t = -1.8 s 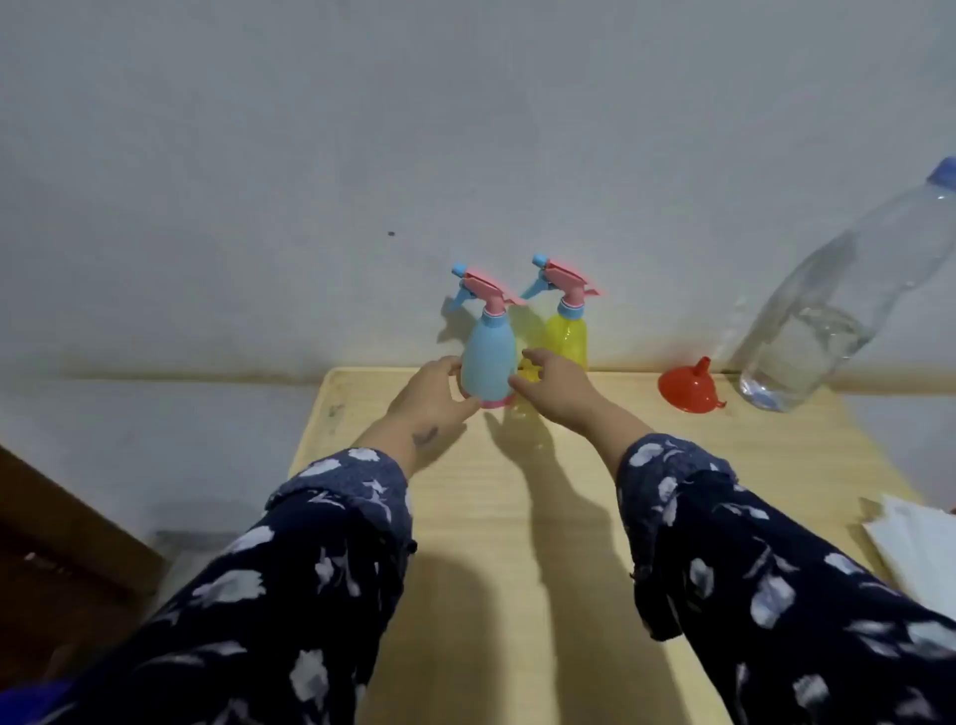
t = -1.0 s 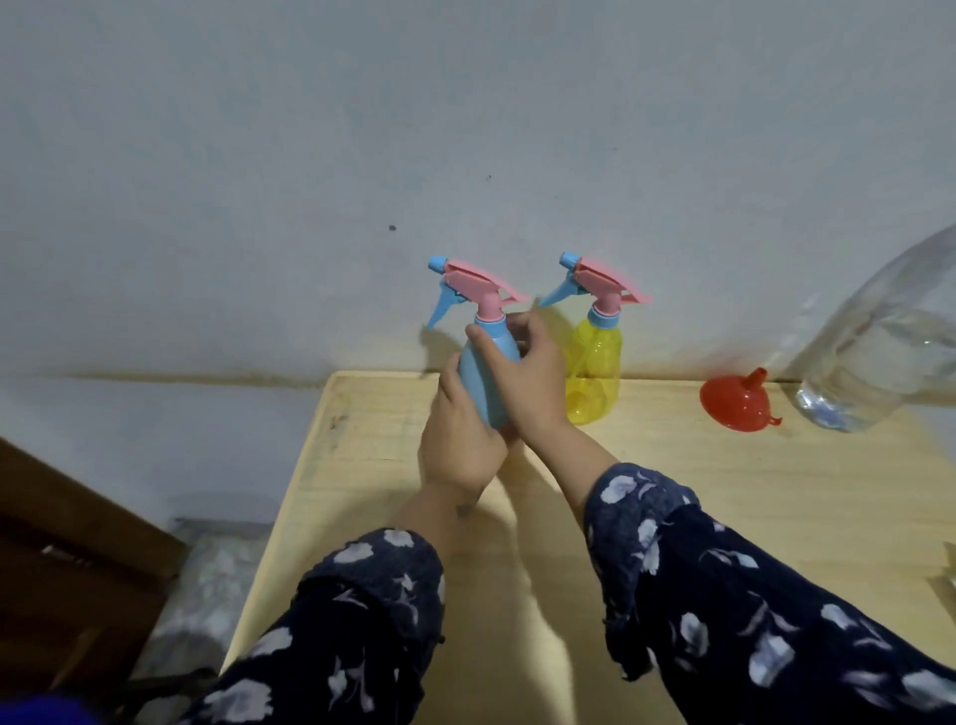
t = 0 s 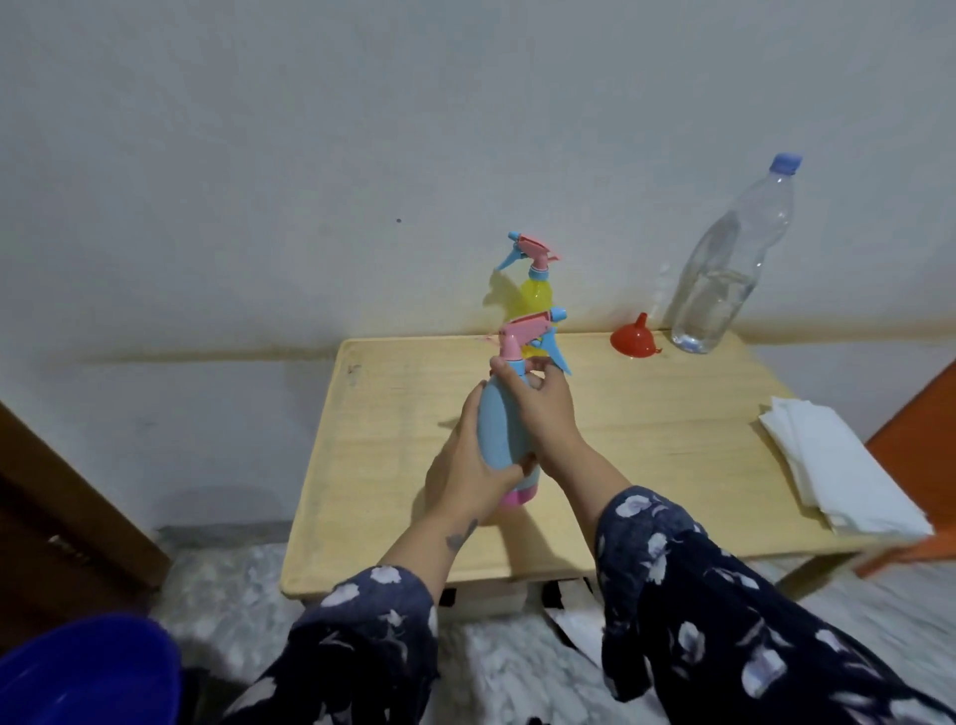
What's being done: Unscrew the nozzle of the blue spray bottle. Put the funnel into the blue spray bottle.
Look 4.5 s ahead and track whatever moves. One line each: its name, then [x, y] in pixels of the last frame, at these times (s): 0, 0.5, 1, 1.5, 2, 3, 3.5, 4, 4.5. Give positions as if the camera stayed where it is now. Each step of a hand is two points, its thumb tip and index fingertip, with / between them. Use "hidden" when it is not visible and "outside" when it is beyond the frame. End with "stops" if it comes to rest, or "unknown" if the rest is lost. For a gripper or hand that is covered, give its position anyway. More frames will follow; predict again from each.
blue spray bottle: [506, 429] [545, 435] [612, 425] [611, 423] [570, 408] [537, 430] stops
pink and blue spray nozzle with tube: [527, 330] [542, 333] [614, 328] [736, 208] [670, 404] [654, 437] stops
red funnel: [635, 339] [635, 339] [635, 339] [635, 339] [635, 339] [635, 339] [631, 338] [600, 346] [590, 346]
left hand: [541, 459]/[491, 379] [582, 457]/[529, 386] [651, 446]/[599, 381] [646, 447]/[594, 382] [602, 427]/[550, 371] [576, 447]/[519, 397] [582, 446]/[518, 402] [579, 445]/[525, 390] [567, 445]/[524, 391]
right hand: [495, 356]/[514, 365] [547, 362]/[550, 371] [614, 354]/[621, 320] [727, 230]/[747, 212] [671, 414]/[682, 399] [647, 351]/[659, 335] [621, 342]/[644, 324] [598, 359]/[628, 323] [577, 344]/[580, 301]

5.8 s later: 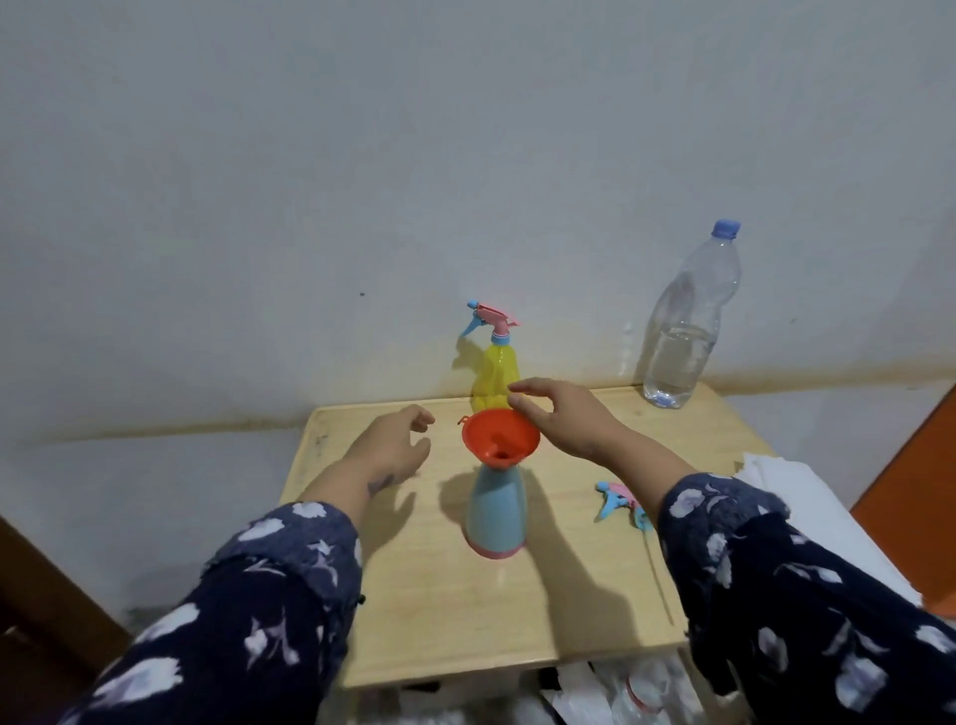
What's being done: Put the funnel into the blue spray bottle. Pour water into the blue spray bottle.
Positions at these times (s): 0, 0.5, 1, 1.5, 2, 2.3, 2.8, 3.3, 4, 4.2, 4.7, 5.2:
large clear plastic water bottle: [693, 321] [693, 321] [693, 321] [692, 306] [711, 336] [735, 393] [757, 435] [778, 438] [765, 437] stops
blue bottle cap: [726, 229] [726, 229] [726, 229] [717, 228] [743, 236] [774, 276] [815, 320] [838, 310] [856, 286] [883, 345] [766, 565] [754, 578]
left hand: [423, 443]/[429, 422] [553, 368]/[552, 350] [676, 361]/[655, 323] [684, 354]/[656, 318] [701, 388]/[665, 343] [727, 451]/[685, 391] [768, 474]/[694, 410] [850, 400]/[753, 335] [827, 403]/[754, 334] [829, 405]/[755, 336] [834, 411]/[756, 341] [828, 412]/[752, 344]
right hand: [508, 398]/[508, 387] [666, 408]/[669, 390] [701, 348]/[729, 314] [690, 325]/[707, 297] [710, 356]/[732, 321] [736, 413]/[763, 370] [754, 450]/[778, 412] [786, 298]/[838, 328] [821, 294]/[806, 283] [847, 337]/[835, 329] [754, 566]/[746, 554] [761, 509]/[791, 472]

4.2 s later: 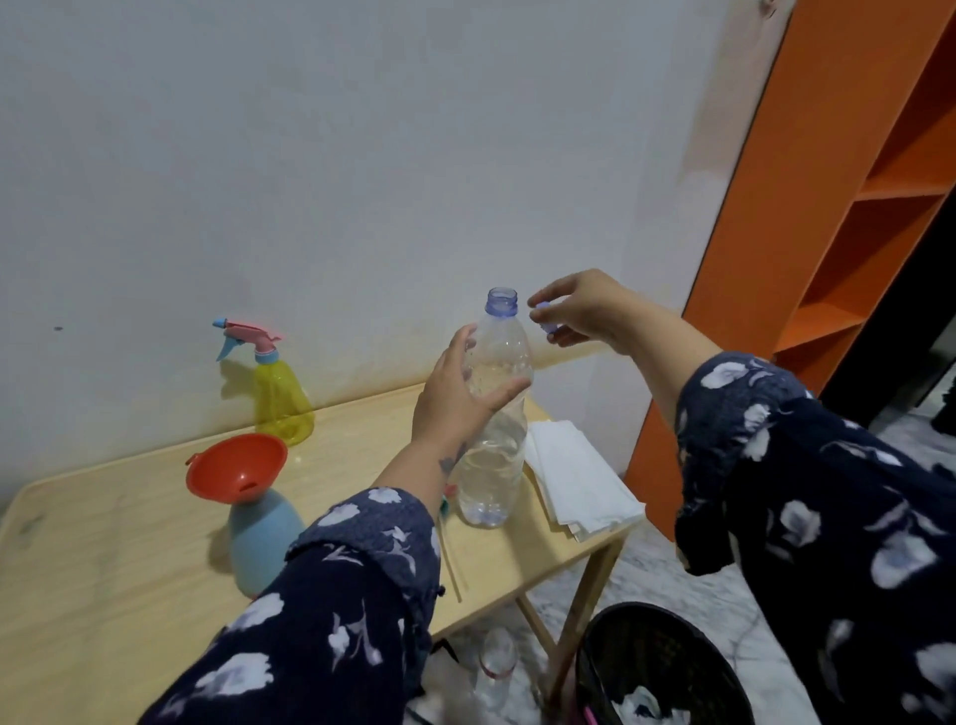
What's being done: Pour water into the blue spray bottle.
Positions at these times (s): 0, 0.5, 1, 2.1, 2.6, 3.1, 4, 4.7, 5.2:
large clear plastic water bottle: [494, 411] [496, 412] [496, 413] [476, 446] [432, 498] [432, 530] [435, 512] stops
blue bottle cap: [547, 318] [525, 525] [523, 537] stops
left hand: [530, 375]/[476, 323] [533, 380]/[478, 328] [530, 382]/[475, 331] [354, 418]/[334, 413] [285, 531]/[216, 514] [289, 533]/[247, 508] stops
right hand: [534, 315]/[530, 309] [525, 527]/[521, 518] [515, 477]/[536, 437] [438, 464]/[437, 338] [390, 517]/[350, 387] [401, 543]/[340, 419] [411, 526]/[330, 411] [415, 521]/[331, 412] [417, 517]/[333, 408]

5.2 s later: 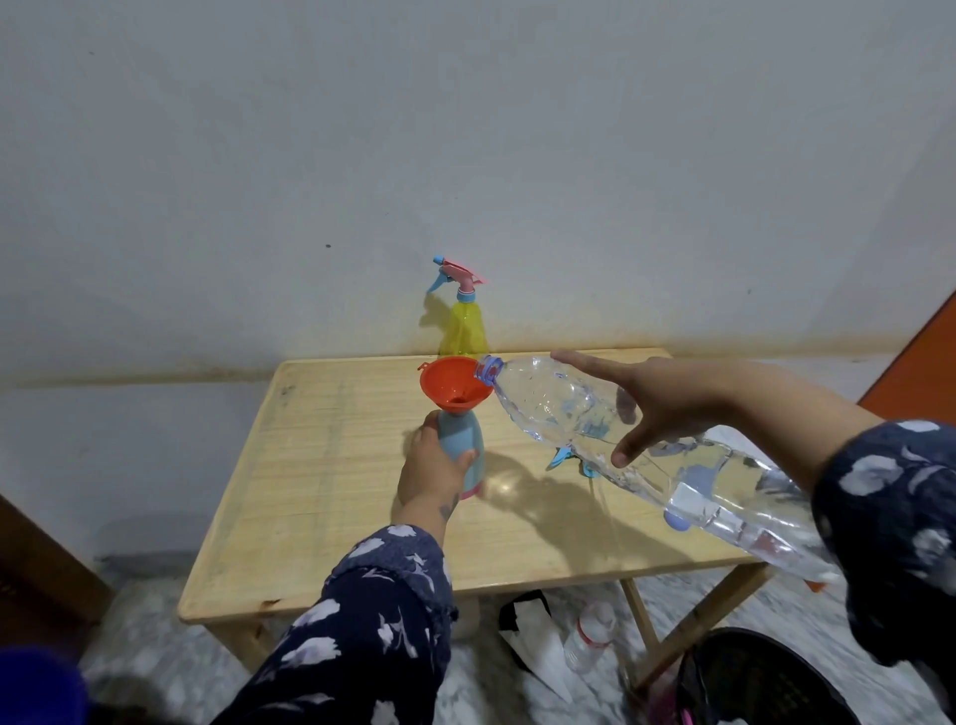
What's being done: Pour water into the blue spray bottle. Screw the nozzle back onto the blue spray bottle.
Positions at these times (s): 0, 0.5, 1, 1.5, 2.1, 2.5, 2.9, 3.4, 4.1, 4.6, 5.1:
red funnel: [456, 384] [456, 384] [456, 384] [456, 384] [456, 384] [456, 384] [456, 384] [456, 384] [468, 355] [563, 390] [557, 403]
large clear plastic water bottle: [645, 454] [645, 455] [645, 454] [646, 458] [691, 373] [713, 350] [702, 343] [688, 332] stops
right hand: [610, 461]/[554, 346] [610, 462]/[551, 346] [611, 462]/[551, 345] [605, 466]/[557, 345] [648, 379]/[725, 272] [669, 358]/[763, 299] [658, 362]/[735, 310] [593, 414]/[651, 372] [448, 369]/[500, 340] [551, 369]/[586, 375] [570, 400]/[593, 381]

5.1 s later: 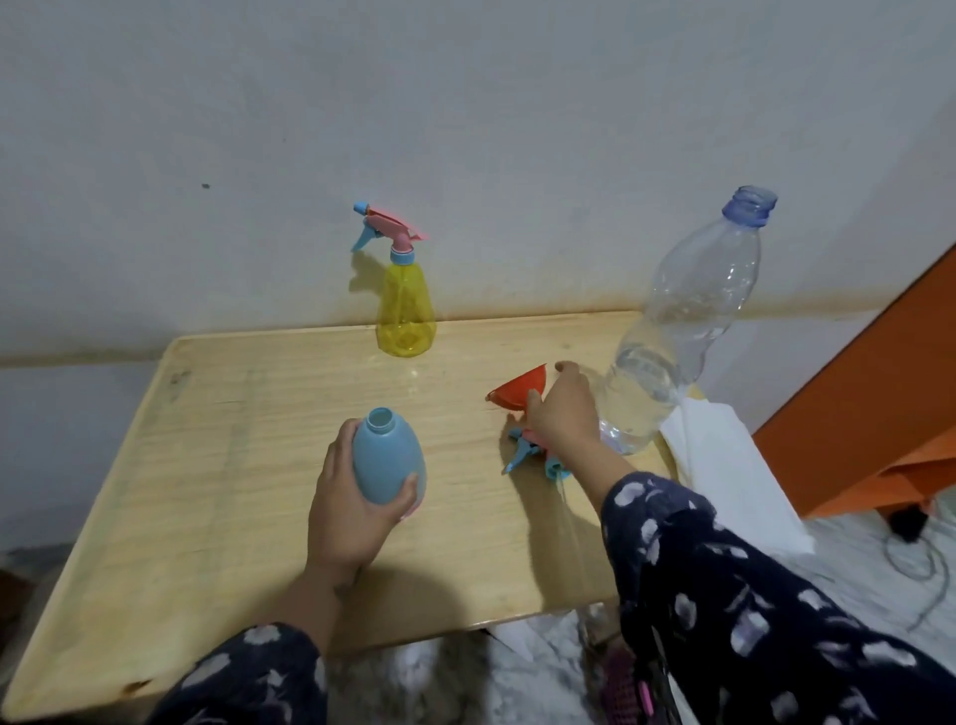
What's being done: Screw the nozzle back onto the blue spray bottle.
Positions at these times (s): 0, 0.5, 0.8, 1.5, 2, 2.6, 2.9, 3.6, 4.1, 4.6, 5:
blue spray bottle: [388, 462] [387, 462] [390, 464] [403, 475] [416, 397] [408, 404] [403, 413] [400, 419] [387, 447] [382, 514] [436, 536]
pink and blue spray nozzle with tube: [535, 445] [534, 445] [513, 387] [467, 157] [417, 222] [418, 236] [437, 268] [417, 283] [413, 311] [407, 366] [460, 412]
left hand: [415, 480]/[364, 420] [417, 482]/[364, 418] [422, 472]/[377, 412] [435, 480]/[395, 398] [452, 390]/[410, 314] [444, 396]/[411, 316] [443, 405]/[406, 324] [441, 416]/[390, 340] [435, 441]/[375, 366] [434, 495]/[371, 421] [482, 549]/[397, 462]
right hand: [533, 389]/[562, 364] [541, 453]/[551, 444] [509, 401]/[530, 381] [456, 177]/[499, 161] [400, 254]/[444, 228] [396, 292]/[416, 201] [397, 304]/[396, 209] [381, 317]/[373, 247] [356, 332]/[387, 267] [373, 397]/[387, 307] [427, 395]/[474, 327]

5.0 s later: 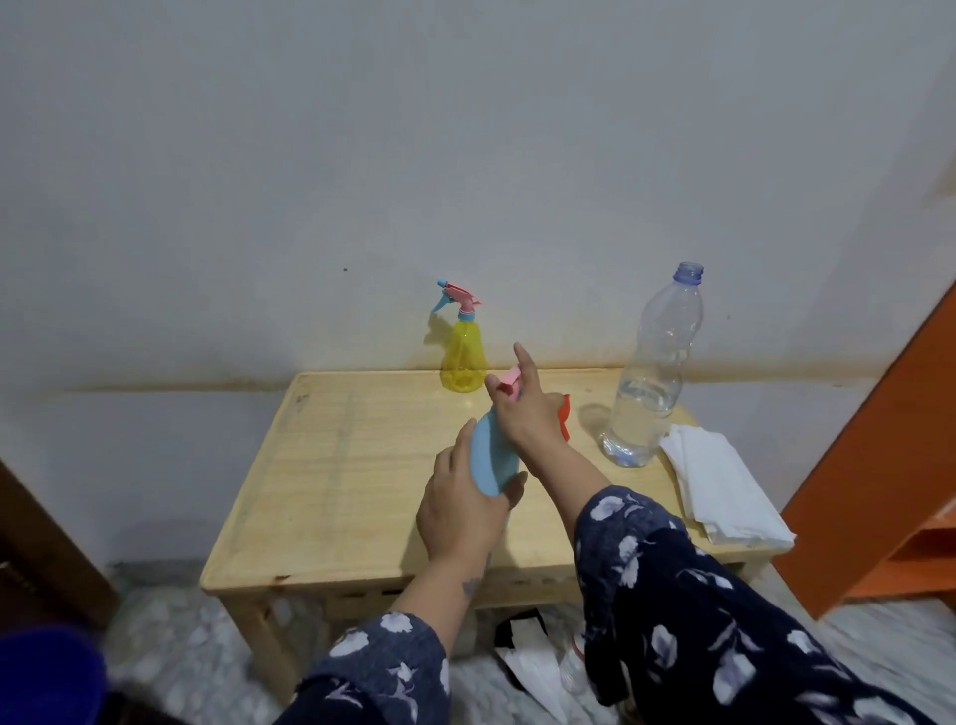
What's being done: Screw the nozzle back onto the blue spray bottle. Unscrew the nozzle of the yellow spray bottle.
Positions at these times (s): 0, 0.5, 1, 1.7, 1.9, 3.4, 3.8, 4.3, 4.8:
blue spray bottle: [494, 454] [634, 640] [637, 664] [528, 592] [487, 515] [399, 351] stops
pink and blue spray nozzle with tube: [509, 384] [606, 518] [593, 536] [487, 477] [467, 407] [393, 304] stops
left hand: [522, 469]/[470, 416] [463, 570]/[465, 565] [451, 569]/[452, 561] [416, 525]/[415, 532] [455, 471]/[447, 485] [404, 372]/[383, 349] [399, 390]/[376, 369] [454, 375]/[439, 353] [475, 364]/[435, 329]
right hand: [491, 370]/[518, 338] [581, 502]/[568, 495] [564, 515]/[548, 515] [463, 462]/[454, 463] [450, 395]/[441, 389] [391, 350]/[401, 330] [407, 355]/[420, 335] [460, 324]/[480, 316] [455, 305]/[463, 307]

